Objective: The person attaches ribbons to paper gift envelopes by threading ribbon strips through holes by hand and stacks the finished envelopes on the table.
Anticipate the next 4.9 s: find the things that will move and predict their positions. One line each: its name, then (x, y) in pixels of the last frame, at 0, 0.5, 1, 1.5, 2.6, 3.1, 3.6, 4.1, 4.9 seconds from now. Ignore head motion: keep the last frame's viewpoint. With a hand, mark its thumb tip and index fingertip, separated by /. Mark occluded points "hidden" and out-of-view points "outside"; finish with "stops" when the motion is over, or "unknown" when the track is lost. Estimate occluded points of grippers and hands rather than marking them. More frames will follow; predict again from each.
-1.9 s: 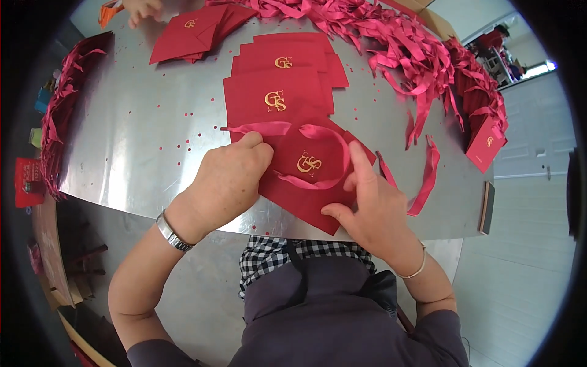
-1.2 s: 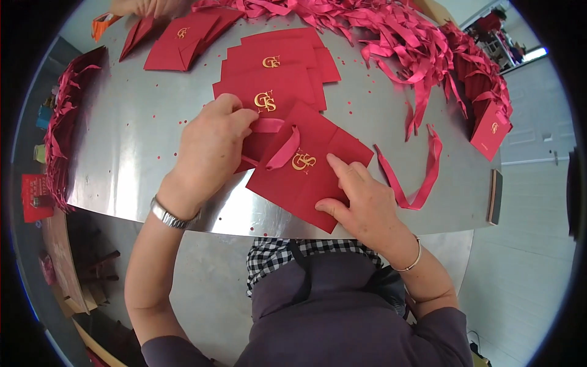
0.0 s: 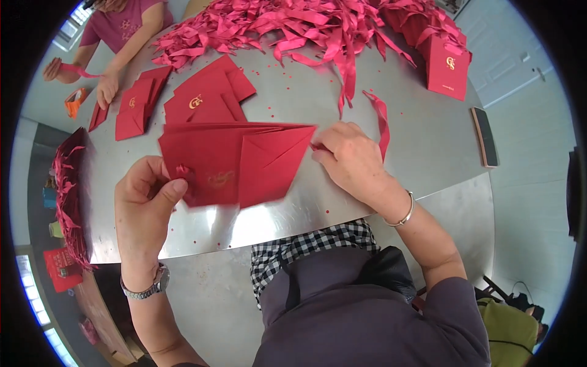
red paper gift envelope with gold logo: (237, 163) (248, 212) (248, 212) (256, 214) (272, 221) (264, 213) (267, 192) (263, 191) (272, 173)
pink satin ribbon: (183, 172) (228, 141) (228, 141) (229, 140) (227, 139) (230, 142) (217, 148) (206, 147) (234, 110)
pink satin ribbon: (382, 133) (376, 132) (322, 161) (318, 155) (311, 149) (323, 159) (301, 166) (251, 171) (260, 165)
left hand: (181, 181)/(178, 170) (168, 192)/(167, 178) (173, 175)/(158, 162) (233, 186)/(230, 175) (240, 181)/(241, 168) (245, 172)/(252, 169) (201, 171)/(205, 165) (239, 217)/(223, 210) (225, 183)/(219, 173)
right hand: (320, 150)/(326, 145) (316, 149)/(321, 139) (268, 199)/(261, 188) (257, 182)/(262, 178) (255, 181)/(257, 172) (255, 179)/(265, 180) (269, 180)/(274, 159) (277, 180)/(274, 160) (328, 202)/(310, 185)

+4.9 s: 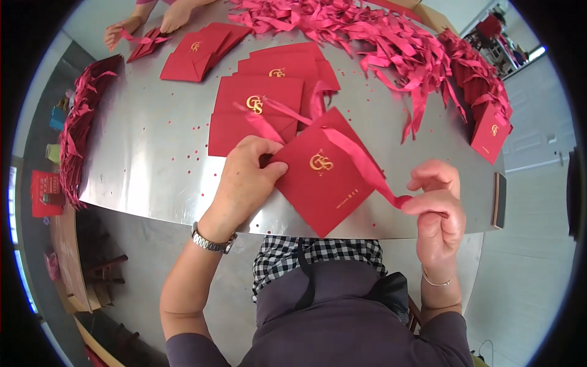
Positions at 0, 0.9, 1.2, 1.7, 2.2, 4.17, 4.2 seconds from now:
red paper gift envelope with gold logo: (327, 172) (303, 185) (296, 189) (334, 169) (322, 187) (327, 175) (327, 174)
pink satin ribbon: (317, 99) (316, 108) (311, 109) (315, 116) (306, 108) (277, 118) (277, 118)
pink satin ribbon: (365, 165) (334, 142) (329, 142) (326, 148) (322, 142) (338, 180) (338, 179)
left hand: (280, 165)/(275, 153) (281, 173)/(282, 164) (277, 176)/(281, 164) (283, 180)/(285, 171) (275, 174)/(277, 162) (260, 178)/(261, 175) (259, 179)/(262, 175)
right hand: (419, 217)/(398, 198) (297, 173)/(303, 170) (296, 172)/(304, 174) (294, 182)/(301, 180) (285, 167)/(288, 153) (317, 210)/(354, 146) (317, 210)/(352, 145)

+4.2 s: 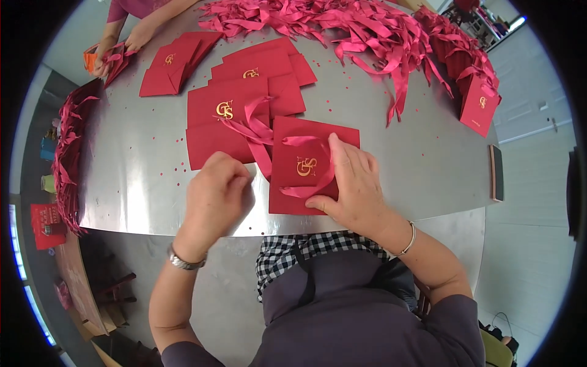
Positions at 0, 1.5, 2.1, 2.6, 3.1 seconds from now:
red paper gift envelope with gold logo: (314, 167) (313, 168) (310, 166) (308, 164) (325, 147)
pink satin ribbon: (257, 117) (253, 122) (257, 120) (260, 119) (279, 68)
pink satin ribbon: (326, 171) (280, 167) (273, 169) (276, 164) (285, 144)
left hand: (247, 181)/(249, 177) (188, 168)/(180, 149) (245, 197)/(249, 180) (239, 193)/(233, 177) (260, 184)/(252, 171)
right hand: (309, 203)/(336, 135) (309, 202)/(319, 151) unknown

